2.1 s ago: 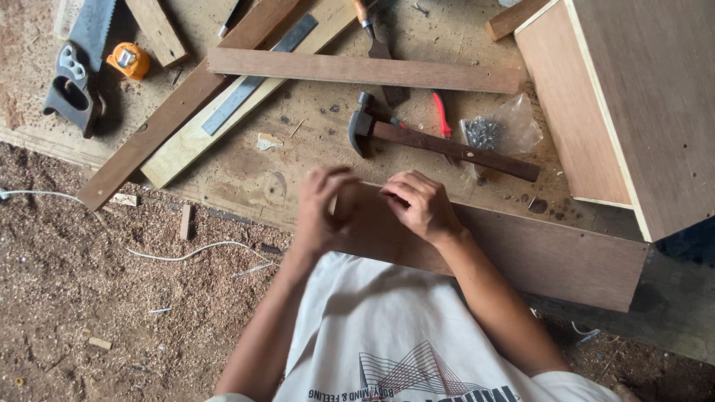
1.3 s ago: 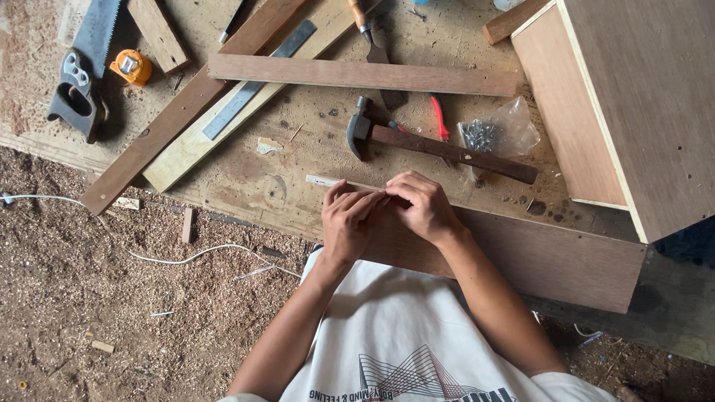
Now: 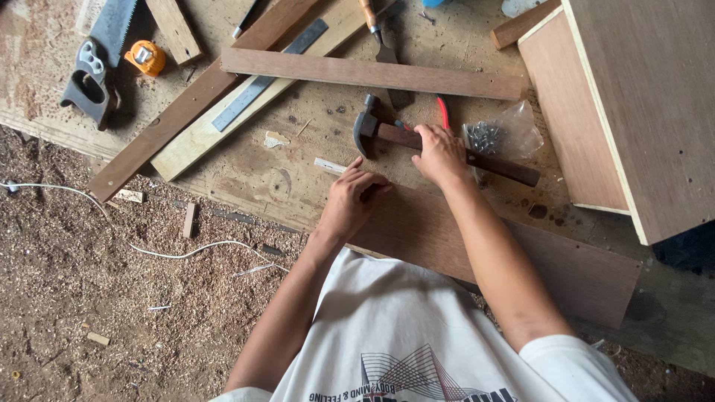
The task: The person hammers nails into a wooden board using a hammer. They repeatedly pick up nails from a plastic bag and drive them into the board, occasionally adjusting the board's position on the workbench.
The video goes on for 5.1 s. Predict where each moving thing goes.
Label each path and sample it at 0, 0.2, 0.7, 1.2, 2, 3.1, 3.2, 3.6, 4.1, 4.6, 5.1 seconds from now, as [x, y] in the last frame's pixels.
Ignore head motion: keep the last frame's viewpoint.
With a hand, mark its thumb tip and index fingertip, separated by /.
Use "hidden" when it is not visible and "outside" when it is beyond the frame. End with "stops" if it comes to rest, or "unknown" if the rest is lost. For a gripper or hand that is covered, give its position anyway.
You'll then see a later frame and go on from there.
claw hammer with dark wooden handle: [428, 143] [429, 141] [430, 138] [453, 223] [436, 243] [442, 220] [445, 210] [446, 197] [443, 196] [441, 207] [450, 192]
left hand: [384, 189]/[386, 183] [386, 184]/[385, 180] [385, 183]/[386, 179] [382, 188]/[382, 182] [378, 184]/[379, 178] [385, 184]/[381, 181] [385, 185]/[382, 181] [376, 191]/[378, 172] [341, 187]/[352, 163] [344, 180]/[354, 166] [340, 195]/[348, 187]
right hand: [415, 160]/[421, 130] [421, 152]/[424, 128] [433, 146]/[436, 141] [457, 233]/[462, 235] [437, 252]/[442, 251] [433, 230]/[444, 238] [433, 218]/[447, 231] [421, 202]/[453, 206] [427, 202]/[448, 206] [437, 215]/[447, 225] [447, 201]/[456, 208]

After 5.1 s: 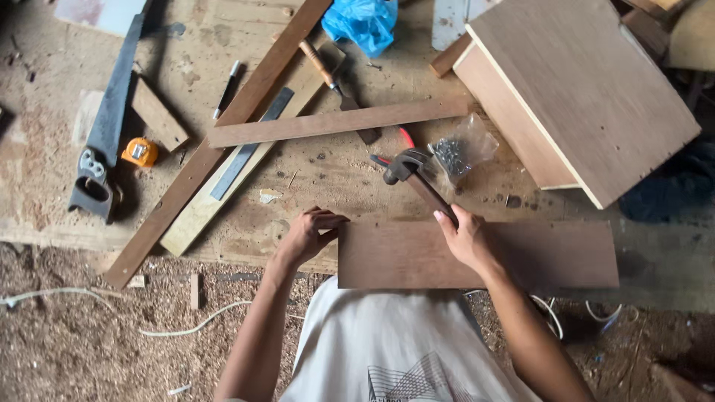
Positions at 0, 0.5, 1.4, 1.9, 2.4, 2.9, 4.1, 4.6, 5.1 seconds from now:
claw hammer with dark wooden handle: [438, 203] [434, 205] [448, 217] [454, 236] [454, 242] [455, 240] [450, 249] [451, 240] [451, 239]
left hand: [343, 230]/[348, 221] [339, 237]/[349, 218] [377, 227]/[378, 222] [373, 228]/[377, 223] [375, 229]/[375, 225] [375, 229]/[375, 225] [370, 230]/[374, 222] [321, 222]/[326, 206] [338, 229]/[329, 221]
right hand: [438, 212]/[448, 216] [437, 213]/[446, 218] [451, 226]/[460, 227] [453, 245]/[463, 230] [453, 251]/[461, 238] [456, 251]/[461, 240] [450, 257]/[452, 249] [455, 253]/[463, 249] [455, 251]/[464, 248]

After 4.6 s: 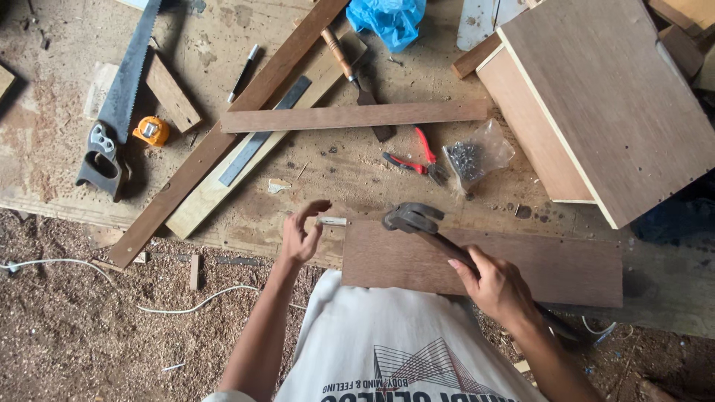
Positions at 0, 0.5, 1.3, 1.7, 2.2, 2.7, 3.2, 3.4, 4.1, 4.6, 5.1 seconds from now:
claw hammer with dark wooden handle: [452, 250] [453, 248] [466, 249] [446, 254] [441, 253] [455, 256] [472, 259] [444, 257] [449, 253] [437, 257] [471, 257]
left hand: [325, 218]/[331, 203] [341, 227]/[332, 218] stops
right hand: [455, 263]/[464, 260] [456, 261]/[465, 258] [465, 261]/[472, 257] [445, 266]/[454, 256] [436, 263]/[449, 253] [449, 261]/[456, 258] [468, 267]/[473, 263] [443, 269]/[453, 258] [446, 263]/[456, 260] [432, 266]/[445, 259] [464, 262]/[467, 264]

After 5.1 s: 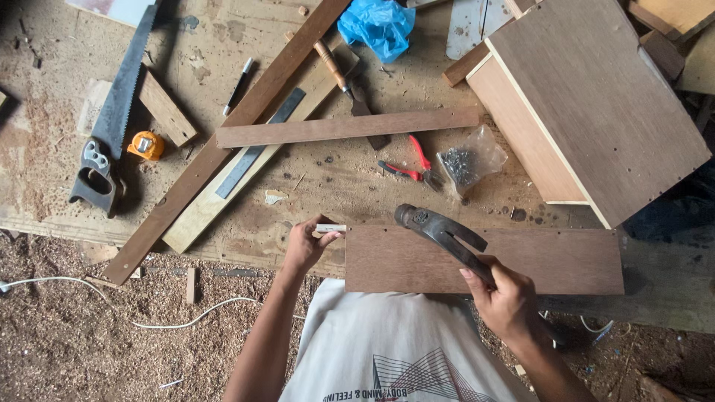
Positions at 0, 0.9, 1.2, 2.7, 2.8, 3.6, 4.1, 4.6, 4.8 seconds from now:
claw hammer with dark wooden handle: [473, 262] [443, 260] [469, 256] [466, 254] [439, 261] [437, 264] [438, 267] [467, 259] [439, 267]
right hand: [466, 268]/[469, 269] [442, 270]/[453, 271] [467, 270]/[474, 269] [458, 262]/[468, 267] [435, 269]/[449, 275] [434, 273]/[445, 271] [436, 277]/[447, 279] [459, 267]/[466, 265] [436, 276]/[447, 265]

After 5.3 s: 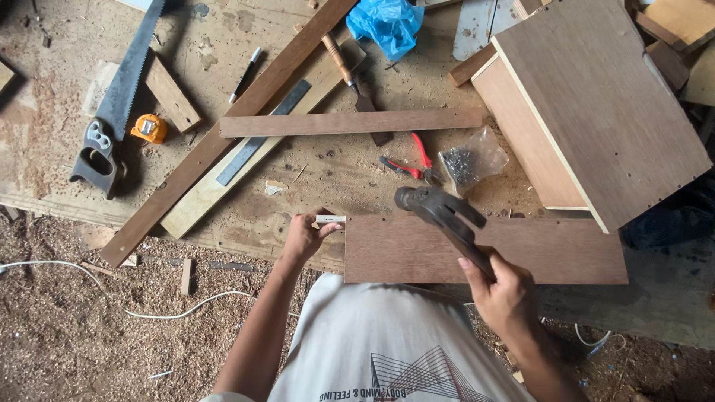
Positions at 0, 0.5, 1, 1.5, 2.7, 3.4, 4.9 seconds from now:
claw hammer with dark wooden handle: [471, 251] [456, 239] [436, 257] [451, 262] [445, 257] [436, 270] [435, 267]
right hand: [464, 262]/[473, 264] [453, 252]/[461, 255] [430, 263]/[441, 266] [443, 269]/[449, 276] [441, 267]/[454, 276] [431, 277]/[440, 279] [429, 272]/[443, 277]

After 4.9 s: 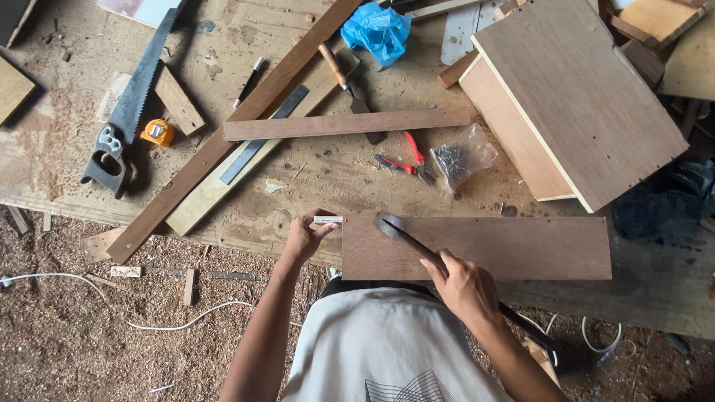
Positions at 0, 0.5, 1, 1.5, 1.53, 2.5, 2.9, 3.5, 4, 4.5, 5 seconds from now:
claw hammer with dark wooden handle: [432, 258] [439, 256] [443, 248] [473, 240] [474, 240] [471, 214] [475, 207] [497, 205] [498, 207] [502, 203] [501, 201]
clear plastic bag of nails: [461, 156] [461, 156] [461, 156] [461, 156] [461, 156] [461, 156] [461, 156] [461, 156] [461, 156] [457, 163] [420, 169]
left hand: [338, 227]/[333, 217] [337, 228]/[333, 217] [336, 229]/[332, 219] [335, 230]/[332, 218] [335, 229]/[332, 217] [335, 216]/[331, 210] [378, 211]/[376, 209] [390, 211]/[388, 209] [448, 162]/[440, 156] [450, 190]/[448, 145] [411, 193]/[404, 151]
right hand: [427, 263]/[441, 268] [431, 263]/[441, 265] [438, 255]/[450, 264] [472, 246]/[482, 257] [472, 245]/[482, 256] [459, 218]/[475, 224] [462, 218]/[478, 219] [480, 219]/[499, 229] [493, 211]/[496, 225] [499, 210]/[500, 220] [499, 210]/[499, 222]

